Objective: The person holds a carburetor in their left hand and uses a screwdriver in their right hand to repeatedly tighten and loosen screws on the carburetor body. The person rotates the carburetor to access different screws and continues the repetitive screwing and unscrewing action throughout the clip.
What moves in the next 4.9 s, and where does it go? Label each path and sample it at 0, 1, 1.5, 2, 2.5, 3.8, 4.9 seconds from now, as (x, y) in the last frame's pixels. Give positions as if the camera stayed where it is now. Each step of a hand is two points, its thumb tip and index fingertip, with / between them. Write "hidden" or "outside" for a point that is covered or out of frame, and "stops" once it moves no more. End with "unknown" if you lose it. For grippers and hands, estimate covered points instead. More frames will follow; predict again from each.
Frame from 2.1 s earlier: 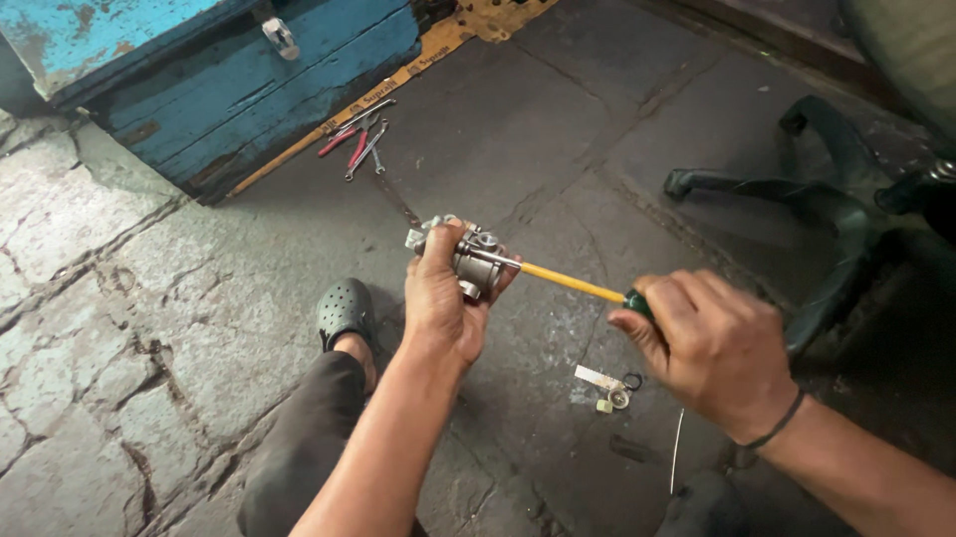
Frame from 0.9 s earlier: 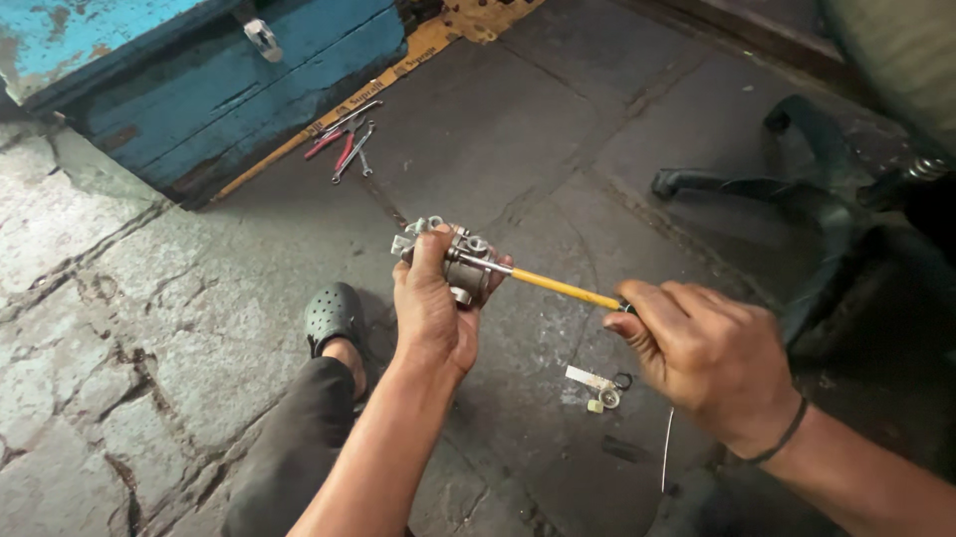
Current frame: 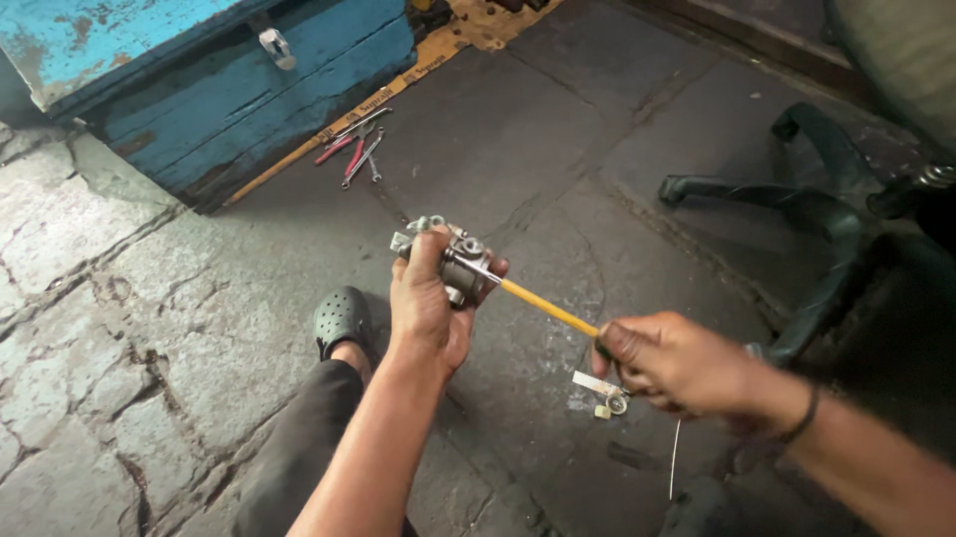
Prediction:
yellow screwdriver with green handle: (583, 327) (584, 329) (588, 303) (578, 298) (574, 317) (586, 312) (586, 302)
left hand: (444, 230)/(451, 234) (449, 236)/(453, 242) (448, 238)/(450, 248) (444, 241)/(408, 262) (458, 225)/(419, 226) (430, 215)/(432, 220) (453, 234)/(433, 239)
right hand: (604, 335)/(609, 358) (600, 333)/(604, 373) (584, 319)/(628, 312) (590, 303)/(601, 309) (589, 345)/(587, 342) (600, 346)/(611, 305) (598, 313)/(628, 308)

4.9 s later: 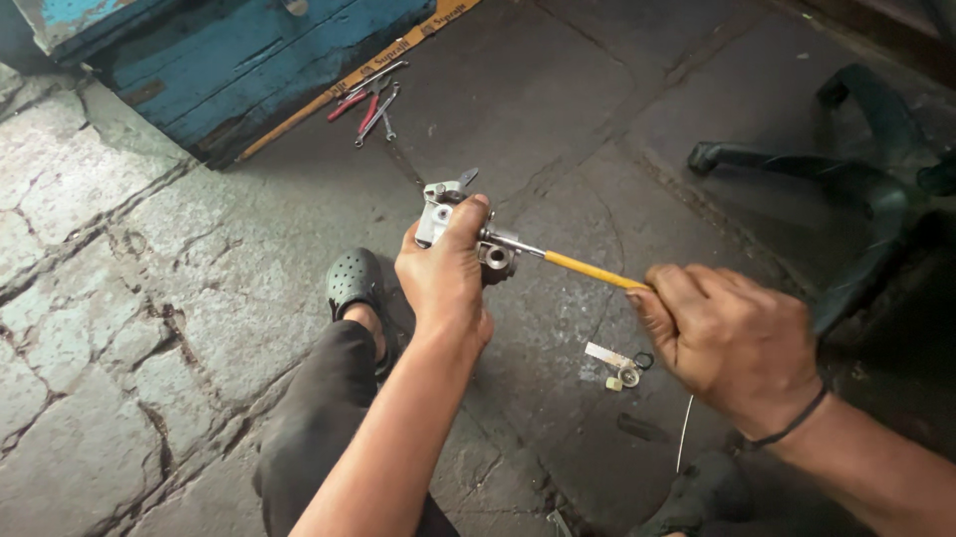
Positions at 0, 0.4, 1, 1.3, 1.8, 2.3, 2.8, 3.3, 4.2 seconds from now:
yellow screwdriver with green handle: (615, 279) (623, 310) (623, 298) (621, 312) (623, 301) (621, 289) (608, 306) (617, 294) (615, 298)
left hand: (475, 201)/(453, 205) (500, 208)/(489, 207) (477, 196)/(470, 195) (481, 200)/(479, 201) (479, 204)/(469, 202) (481, 206)/(466, 207) (487, 216)/(475, 213) (458, 206)/(454, 209) (428, 181)/(447, 206)
right hand: (629, 292)/(661, 288) (647, 321)/(649, 347) (653, 338)/(657, 300) (658, 342)/(646, 334) (650, 328)/(657, 308) (618, 312)/(668, 305) (605, 320)/(654, 350) (615, 315)/(664, 323) (632, 332)/(665, 313)

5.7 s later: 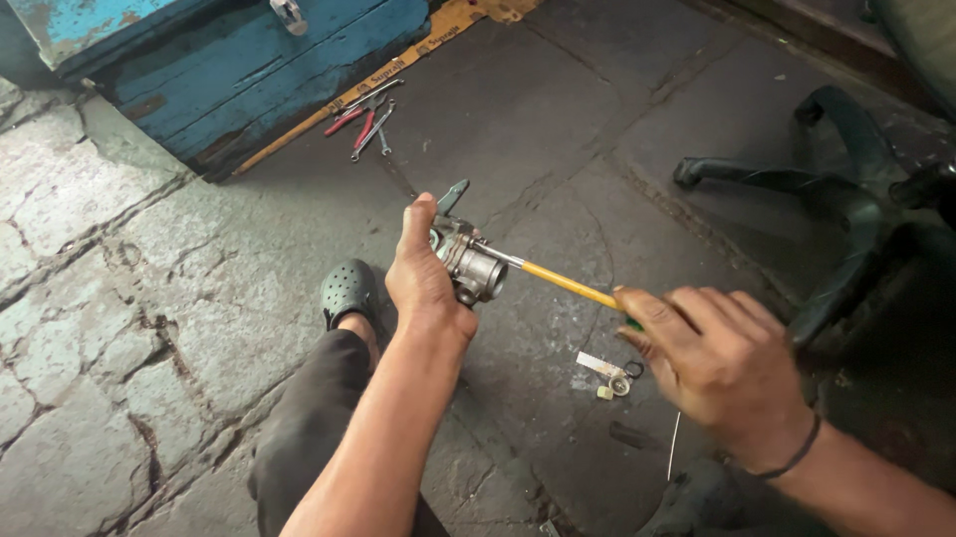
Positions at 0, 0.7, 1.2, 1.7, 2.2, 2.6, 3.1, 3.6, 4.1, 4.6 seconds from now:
silver metal carburetor: (460, 258) (463, 256) (447, 247) (463, 245) (460, 245) (458, 245) (451, 245) stops
left hand: (425, 195)/(435, 213) (426, 190)/(435, 212) (388, 214)/(424, 209) (431, 192)/(434, 198) (459, 195)/(446, 200) (461, 201)/(444, 203) (459, 207)/(434, 209) (451, 205)/(426, 207) stops
right hand: (623, 337)/(622, 286) (601, 333)/(606, 311) (639, 330)/(633, 288) (634, 333)/(630, 292) (634, 333)/(630, 292) (641, 335)/(631, 290) (617, 349)/(615, 310) (628, 337)/(653, 307) (630, 338)/(665, 316) (635, 339)/(664, 321)

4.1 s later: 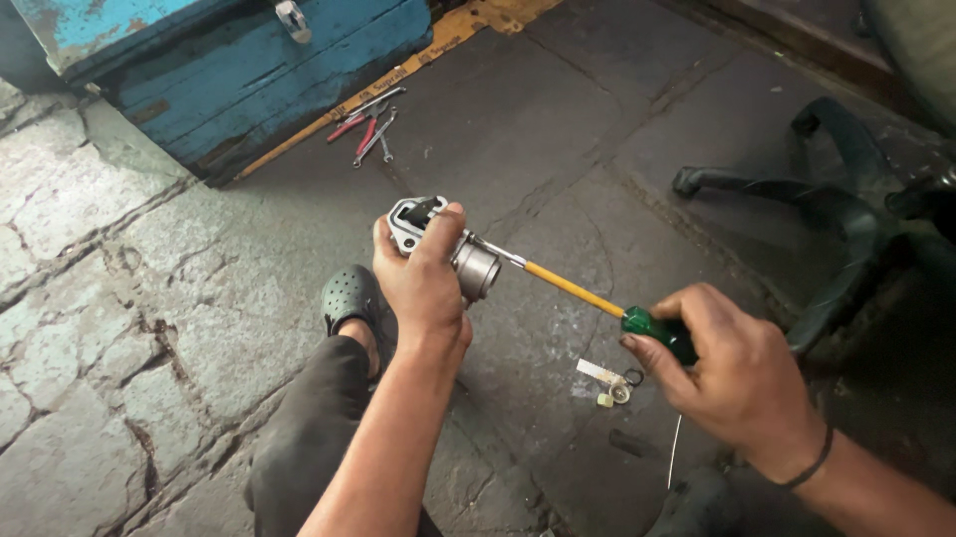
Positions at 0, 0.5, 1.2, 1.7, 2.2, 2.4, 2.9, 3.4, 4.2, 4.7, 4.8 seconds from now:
silver metal carburetor: (445, 249) (448, 252) (448, 250) (446, 251) (450, 250) (452, 256) (440, 251) (434, 241) (440, 247) (432, 237) (426, 237)
yellow screwdriver with green handle: (599, 303) (601, 308) (600, 317) (599, 306) (606, 301) (599, 331) (592, 291) (572, 339) (577, 320) (570, 333) (583, 323)
left hand: (450, 210)/(428, 212) (452, 212)/(427, 213) (454, 210)/(429, 214) (451, 212)/(427, 213) (455, 214)/(434, 217) (460, 217)/(440, 217) (439, 213)/(421, 216) (439, 208)/(423, 201) (450, 211)/(431, 211) (442, 204)/(426, 200) (413, 202)/(410, 189)
right hand: (631, 343)/(665, 321) (635, 344)/(664, 327) (633, 337)/(639, 357) (627, 329)/(648, 325) (626, 337)/(658, 317) (618, 356)/(638, 375) (609, 325)/(640, 306) (604, 345)/(601, 395) (589, 338)/(614, 355) (589, 346)/(598, 374) (603, 350)/(602, 366)

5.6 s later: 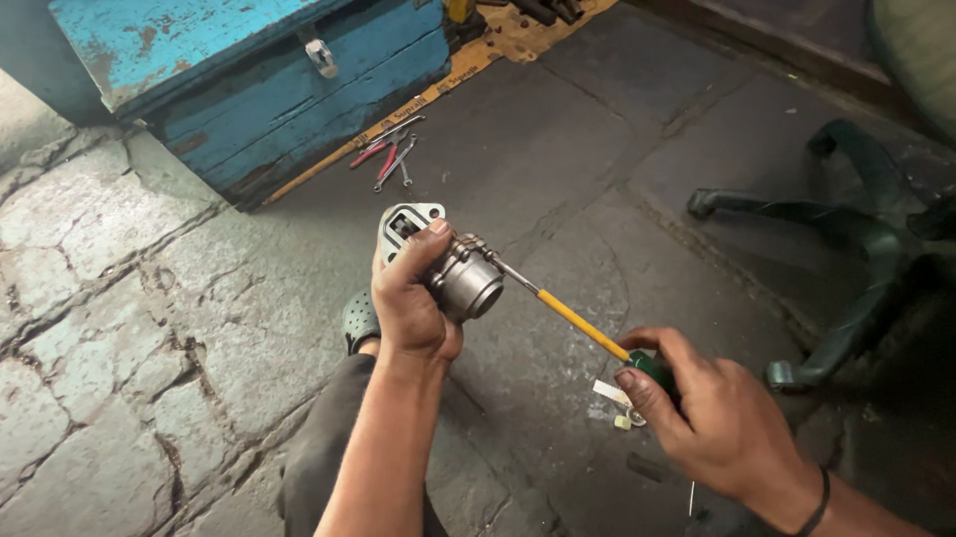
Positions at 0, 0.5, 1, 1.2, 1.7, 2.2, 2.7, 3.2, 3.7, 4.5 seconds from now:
silver metal carburetor: (442, 263) (451, 255) (462, 258) (449, 258) stops
yellow screwdriver with green handle: (603, 342) (611, 320) (619, 318) (607, 319) (601, 321) (601, 324) (599, 329) (602, 324) (600, 335) (603, 326)
left hand: (437, 230)/(432, 218) (437, 228)/(437, 219) (435, 251)/(445, 211) (442, 225)/(433, 205) (454, 225)/(434, 196) (452, 229)/(434, 201) stops
right hand: (614, 373)/(624, 336) (641, 362)/(657, 332) (653, 359)/(656, 317) (646, 364)/(648, 319) (626, 367)/(650, 343) (622, 369)/(646, 348) (623, 368)/(650, 351) (629, 359)/(643, 360) (618, 368)/(629, 374) (640, 341)/(633, 378)

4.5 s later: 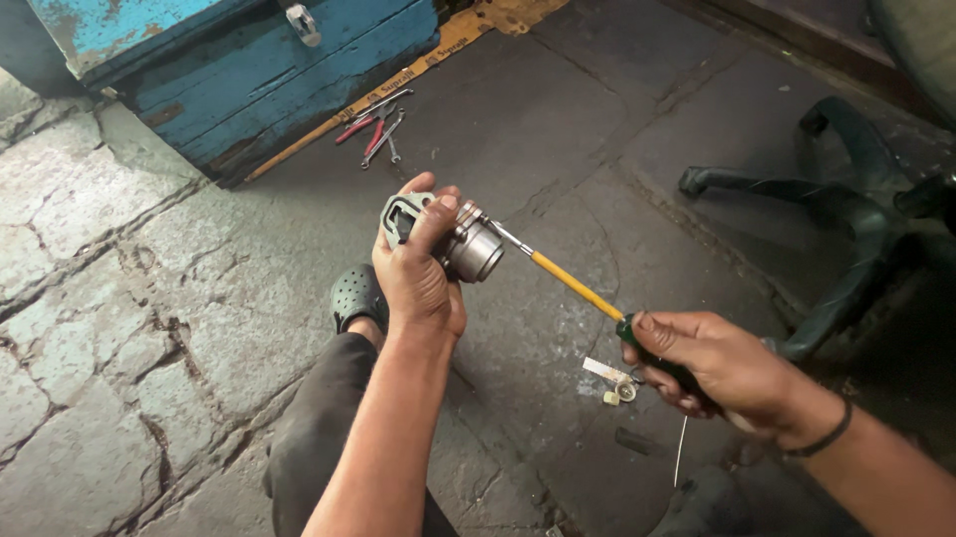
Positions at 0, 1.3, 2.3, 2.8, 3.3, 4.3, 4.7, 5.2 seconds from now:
right hand: (638, 318)/(630, 354) (629, 329)/(644, 314) (630, 308)/(631, 297) (636, 320)/(643, 306) (619, 327)/(629, 326) (624, 330)/(642, 312) (644, 312)/(620, 338) (623, 340)/(619, 348)

